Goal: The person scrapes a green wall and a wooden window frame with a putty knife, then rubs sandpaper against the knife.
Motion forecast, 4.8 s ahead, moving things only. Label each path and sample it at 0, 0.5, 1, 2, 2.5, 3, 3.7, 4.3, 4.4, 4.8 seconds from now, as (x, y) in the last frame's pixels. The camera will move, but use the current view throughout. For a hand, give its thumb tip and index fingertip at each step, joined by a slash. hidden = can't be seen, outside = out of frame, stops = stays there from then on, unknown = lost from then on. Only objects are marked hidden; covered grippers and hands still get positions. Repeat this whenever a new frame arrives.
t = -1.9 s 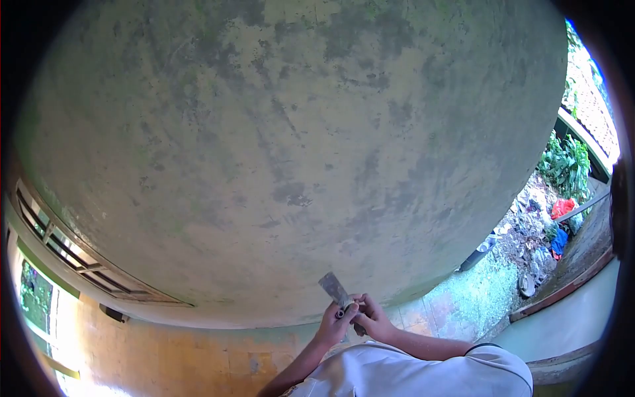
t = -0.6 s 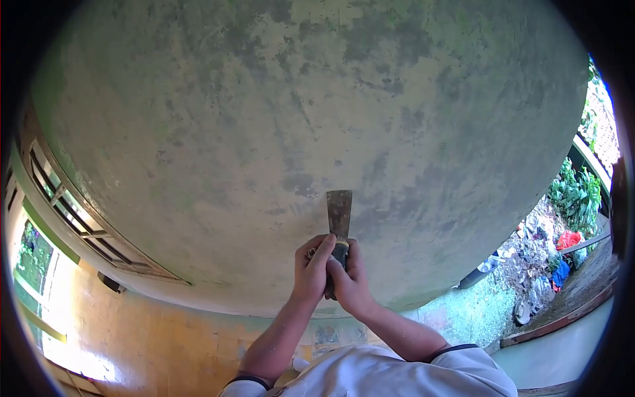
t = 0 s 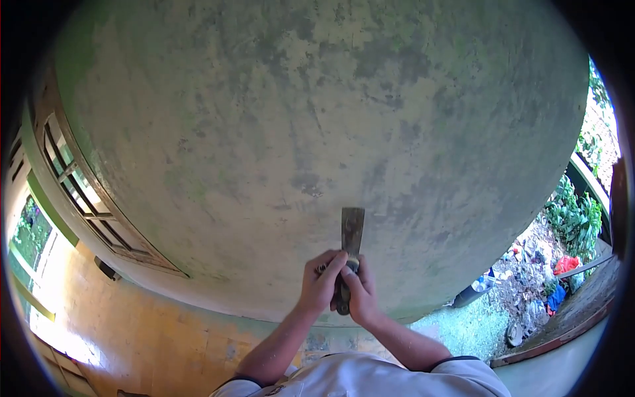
metal putty knife with dark handle: (350, 256) (341, 251) (341, 241) (349, 250) (351, 216) (386, 242) (387, 228) (398, 248) (397, 249) (400, 227)
small roll of sandpaper: (321, 269) (318, 263) (317, 250) (325, 260) (324, 224) (358, 249) (360, 231) (371, 253) (369, 255) (371, 229)
left hand: (341, 253)/(348, 262) (333, 246)/(341, 256) (333, 234)/(340, 244) (341, 243)/(348, 253) (342, 207)/(348, 220) (380, 233)/(384, 246) (382, 218)/(385, 234) (393, 238)/(397, 252) (392, 237)/(396, 251) (395, 214)/(398, 231)
right hand: (347, 267)/(342, 268) (342, 260)/(336, 259) (340, 245)/(334, 248) (348, 256)/(343, 258) (350, 221)/(341, 223) (389, 247)/(378, 252) (388, 233)/(380, 238) (401, 251)/(391, 257) (400, 250)/(390, 257) (403, 227)/(391, 236)

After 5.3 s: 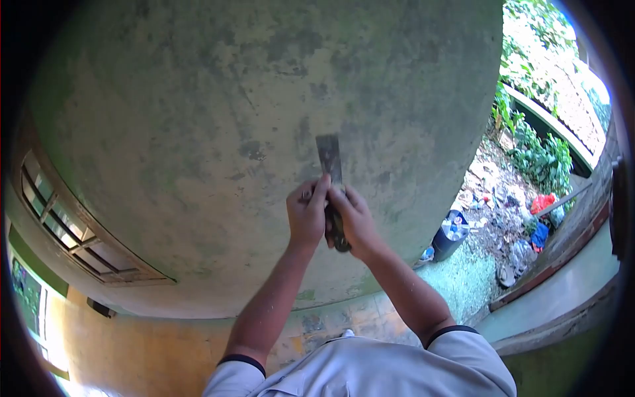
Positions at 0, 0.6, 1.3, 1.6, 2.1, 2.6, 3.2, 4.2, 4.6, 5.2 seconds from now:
metal putty knife with dark handle: (333, 189) (345, 344) (393, 321) (414, 296) (427, 267) (436, 239) (446, 220) (463, 198) (459, 201) (458, 215)
small roll of sandpaper: (306, 197) (351, 284) (377, 334) (398, 305) (416, 275) (421, 235) (435, 219) (459, 205) (456, 209) (449, 223)
left hand: (325, 176)/(331, 192) (340, 337)/(343, 342) (380, 309)/(379, 315) (401, 279)/(399, 286) (425, 263)/(422, 268) (435, 235)/(432, 240) (448, 220)/(447, 223) (468, 202)/(461, 199) (465, 206)/(460, 206) (457, 223)/(458, 227)
right hand: (336, 187)/(328, 197) (339, 348)/(339, 348) (396, 334)/(392, 325) (416, 301)/(412, 301) (426, 268)/(424, 273) (437, 237)/(433, 241) (448, 215)/(442, 221) (464, 195)/(461, 204) (461, 198)/(459, 208) (461, 209)/(459, 219)

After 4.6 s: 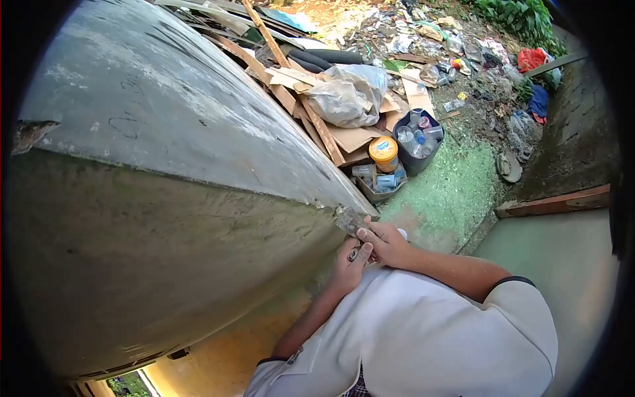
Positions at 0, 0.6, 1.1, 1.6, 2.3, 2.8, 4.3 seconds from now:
metal putty knife with dark handle: (361, 231) (374, 233) (367, 234) (367, 232) (366, 230) (363, 239) (243, 373)
small roll of sandpaper: (353, 254) (361, 251) (355, 252) (351, 250) (349, 250) (353, 254) (248, 380)
left hand: (370, 246)/(369, 228) (375, 246)/(380, 247) (368, 242)/(374, 237) (364, 240)/(371, 237) (363, 239)/(367, 231) (364, 249)/(364, 239) (239, 375)/(242, 372)
right hand: (360, 232)/(361, 246) (373, 233)/(374, 248) (366, 233)/(366, 246) (364, 232)/(363, 244) (363, 229)/(363, 243) (361, 239)/(359, 248) (247, 373)/(249, 373)

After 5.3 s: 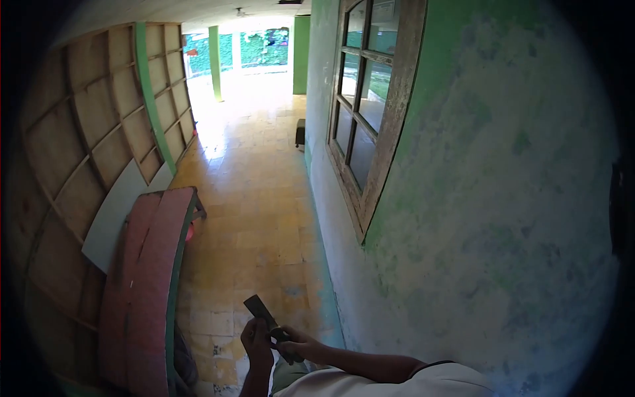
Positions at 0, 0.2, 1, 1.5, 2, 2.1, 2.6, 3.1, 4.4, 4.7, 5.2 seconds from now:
metal putty knife with dark handle: (272, 329) (263, 291) (290, 236) (327, 200) (372, 191) (377, 192) (381, 193) (377, 184) (374, 177) (375, 175) (378, 174)
small roll of sandpaper: hidden hidden (275, 227) (313, 194) (356, 190) (362, 190) (368, 187) (366, 178) (363, 168) (364, 167) (367, 163)
left hand: (261, 320)/(266, 321) (251, 278)/(256, 281) (289, 228)/(288, 231) (326, 195)/(325, 199) (365, 194)/(374, 199) (370, 193)/(380, 201) (373, 188)/(380, 199) (372, 179)/(374, 187) (368, 166)/(371, 176) (370, 165)/(372, 175) (372, 162)/(374, 171)
right hand: (279, 343)/(272, 335) (271, 316)/(270, 310) (276, 251)/(279, 253) (309, 213)/(313, 212) (360, 193)/(353, 200) (365, 192)/(357, 200) (369, 194)/(363, 201) (368, 189)/(359, 191) (364, 184)/(361, 187) (365, 182)/(363, 185) (370, 185)/(365, 183)

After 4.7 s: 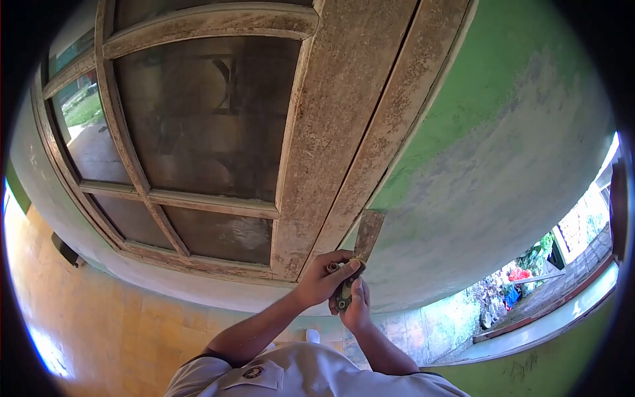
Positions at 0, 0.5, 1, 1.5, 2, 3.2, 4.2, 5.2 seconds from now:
metal putty knife with dark handle: (359, 259) (363, 255) (369, 244) (368, 242) (371, 233) (396, 202) (393, 216) (346, 280)
small roll of sandpaper: (332, 267) (336, 262) (341, 251) (338, 243) (342, 233) (361, 212) (359, 226) (330, 272)
left hand: (355, 262)/(359, 264) (358, 256)/(361, 260) (366, 245)/(369, 249) (362, 235)/(366, 244) (369, 224)/(371, 237) (396, 208)/(394, 210) (395, 229)/(392, 220) (352, 267)/(348, 278)
right hand: (361, 278)/(338, 278) (373, 274)/(342, 275) (380, 264)/(346, 262) (371, 264)/(348, 261) (375, 255)/(353, 250) (407, 227)/(370, 224) (405, 233)/(373, 253) (351, 277)/(339, 276)

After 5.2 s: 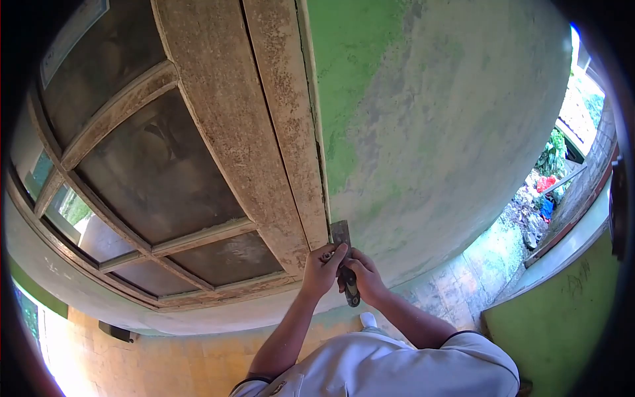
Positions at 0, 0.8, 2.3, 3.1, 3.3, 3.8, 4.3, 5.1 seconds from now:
metal putty knife with dark handle: (345, 260) (342, 257) (341, 272) (343, 296) (334, 303) (370, 319) (399, 341) (389, 334)
small roll of sandpaper: (326, 257) (325, 256) (324, 270) (329, 304) (320, 310) hidden hidden (395, 355)
left hand: (344, 245)/(348, 257) (339, 243)/(343, 255) (338, 257)/(343, 270) (342, 294)/(344, 296) (329, 299)/(330, 300) (363, 313)/(365, 315) (390, 336)/(391, 341) (379, 327)/(382, 332)
right hand: (349, 255)/(339, 258) (343, 251)/(339, 258) (342, 265)/(338, 271) (339, 310)/(343, 296) (336, 315)/(344, 300) (376, 336)/(373, 326) (409, 354)/(405, 350) (405, 358)/(404, 350)

